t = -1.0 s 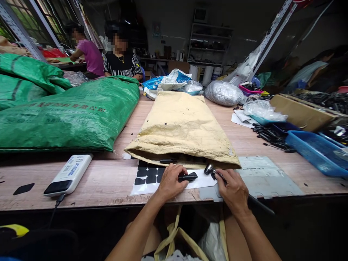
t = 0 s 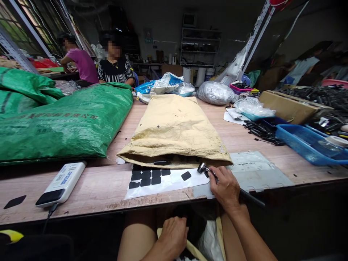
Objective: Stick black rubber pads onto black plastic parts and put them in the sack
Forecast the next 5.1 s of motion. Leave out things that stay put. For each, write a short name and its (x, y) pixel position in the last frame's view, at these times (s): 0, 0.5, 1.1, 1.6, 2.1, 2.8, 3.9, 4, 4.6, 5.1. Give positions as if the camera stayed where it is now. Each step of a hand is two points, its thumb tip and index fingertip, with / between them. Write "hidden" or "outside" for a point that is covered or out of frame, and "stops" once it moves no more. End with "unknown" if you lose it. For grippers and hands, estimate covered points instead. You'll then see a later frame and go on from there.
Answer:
small metal hammer with black handle: (228, 184) (229, 184) (229, 184) (228, 186) (211, 194) (218, 193) (226, 183) stops
black plastic part: (161, 162) (163, 165) (182, 175) (182, 177) (181, 177) (182, 177) (204, 228) hidden hidden hidden
left hand: (186, 229)/(186, 228) (168, 168)/(170, 168) (181, 177)/(181, 175) (182, 180)/(182, 177) (182, 180)/(181, 178) (182, 180)/(181, 177) (198, 232)/(199, 228) (190, 230)/(192, 227) (178, 169)/(180, 171) (166, 160)/(166, 158)
right hand: (211, 172)/(210, 168) (211, 172)/(210, 168) (212, 172)/(210, 168) (212, 172)/(209, 167) (194, 181)/(188, 173) (201, 179)/(196, 172) (209, 172)/(208, 168) stops

